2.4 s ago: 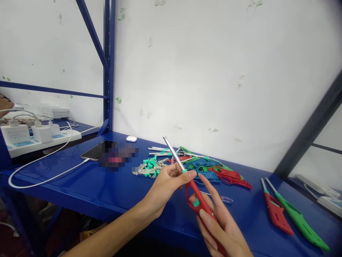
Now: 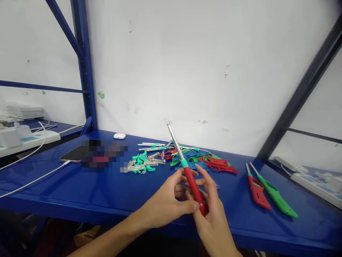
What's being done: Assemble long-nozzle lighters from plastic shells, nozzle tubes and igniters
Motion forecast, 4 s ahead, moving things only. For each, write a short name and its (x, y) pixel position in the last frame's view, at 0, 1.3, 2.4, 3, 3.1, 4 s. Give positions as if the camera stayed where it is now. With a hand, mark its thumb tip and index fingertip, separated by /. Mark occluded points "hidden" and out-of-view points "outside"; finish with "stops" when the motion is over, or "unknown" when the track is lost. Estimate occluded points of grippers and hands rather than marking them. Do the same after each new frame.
left hand: (207, 213)/(199, 178) (202, 209)/(197, 181) (201, 211)/(199, 186) (208, 220)/(198, 187) (208, 217)/(197, 188) (204, 212)/(194, 171)
right hand: (191, 192)/(197, 168) (188, 190)/(197, 164) (186, 192)/(194, 166) (185, 193)/(189, 171) (187, 193)/(194, 167) (186, 193)/(195, 173)

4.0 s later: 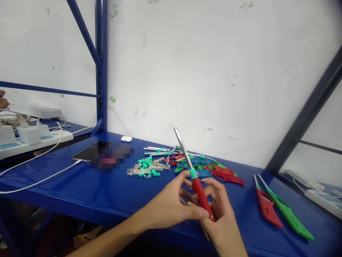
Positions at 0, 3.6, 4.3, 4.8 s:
red long-nozzle lighter: (197, 184) (180, 199) (177, 201) (175, 203)
small purple-handled screwdriver: (224, 197) (224, 197) (224, 197) (210, 193)
left hand: (211, 222)/(200, 179) (178, 166)/(188, 199) (156, 171)/(160, 173) (145, 173)/(148, 175)

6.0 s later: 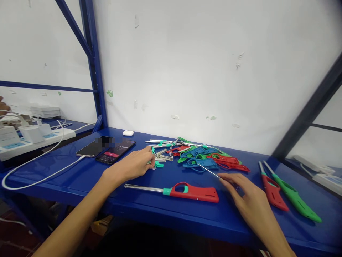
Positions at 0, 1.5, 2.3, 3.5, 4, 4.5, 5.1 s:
red long-nozzle lighter: (179, 191) (179, 191) (179, 191) (179, 191) (179, 191) (173, 190) (170, 190)
small purple-handled screwdriver: (219, 178) (254, 181) (255, 186) (237, 188) (239, 186) (244, 170) (243, 173)
left hand: (151, 164)/(152, 168) (179, 169)/(177, 177) (200, 200)/(203, 205) (201, 200)/(202, 204) (207, 196)/(209, 200) (215, 189)/(219, 194) (210, 185)/(216, 192)
right hand: (223, 180)/(218, 178) (271, 176)/(263, 176) (272, 188)/(255, 184) (254, 182)/(246, 180) (243, 180)/(242, 176) (228, 160)/(228, 157) (232, 160)/(231, 158)

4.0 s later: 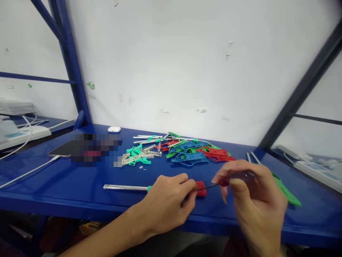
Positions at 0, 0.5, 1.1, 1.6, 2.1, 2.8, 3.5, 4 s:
red long-nozzle lighter: (151, 189) (162, 187) (158, 188) stops
small purple-handled screwdriver: (220, 183) (218, 164) (219, 167) (215, 165) (212, 164) (210, 166) (200, 168) (205, 169)
left hand: (193, 192)/(195, 196) (202, 183)/(206, 188) (198, 180)/(203, 187) (195, 179)/(201, 188) (193, 181)/(199, 190) (194, 183)/(201, 188) (191, 179)/(200, 185) (196, 180)/(199, 188)
right hand: (227, 174)/(227, 170) (214, 153)/(214, 150) (217, 153)/(217, 151) (212, 156)/(212, 153) (205, 157)/(208, 156) (202, 155)/(208, 154) (201, 166)/(196, 151) (206, 160)/(202, 154)

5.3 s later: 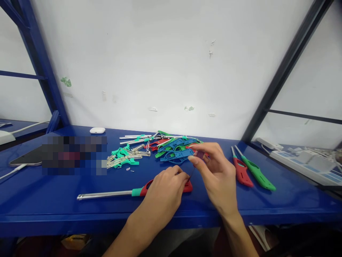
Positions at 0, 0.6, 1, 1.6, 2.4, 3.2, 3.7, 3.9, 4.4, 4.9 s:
red long-nozzle lighter: (146, 190) (146, 190) (145, 189) (145, 190) (146, 190) (154, 189) (158, 188) (161, 191) (166, 195) (182, 176)
small purple-handled screwdriver: (194, 164) (194, 164) (193, 165) (193, 166) (196, 168) (199, 166) (199, 171) stops
left hand: (183, 178)/(188, 184) (184, 178)/(189, 183) (182, 179)/(189, 185) (183, 178)/(188, 185) (183, 179)/(190, 183) (161, 190)/(163, 173) (153, 189)/(162, 182) (156, 191)/(165, 189) (163, 202)/(179, 204) (160, 187)/(177, 181)
right hand: (194, 155)/(192, 148) (198, 153)/(194, 147) (196, 155)/(192, 148) (198, 155)/(189, 149) (192, 158)/(193, 151) (196, 177)/(194, 175) (186, 192)/(181, 179) (185, 198)/(177, 186) (214, 185)/(185, 185) (211, 201)/(194, 173)

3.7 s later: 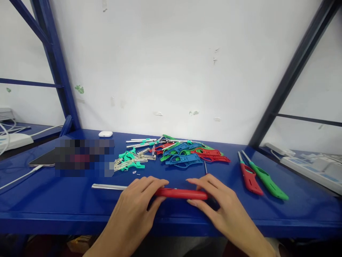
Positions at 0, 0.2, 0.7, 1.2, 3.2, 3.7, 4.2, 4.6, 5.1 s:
red long-nozzle lighter: (165, 192) (167, 195) (172, 200) (188, 181) (232, 168) stops
blue plastic lighter shell half: (184, 161) (184, 161) (184, 161) (184, 161) (182, 161) (173, 169) (157, 188) stops
left hand: (160, 193)/(169, 186) (163, 195)/(172, 193) (170, 206)/(186, 208) (167, 190)/(184, 185) unknown
right hand: (192, 197)/(187, 184) (191, 203)/(183, 191) (221, 191)/(191, 190) (218, 207)/(201, 178) (191, 159)/(183, 157) (183, 158)/(180, 165) (171, 143)/(169, 145) (152, 154)/(147, 148) (154, 138)/(157, 134)

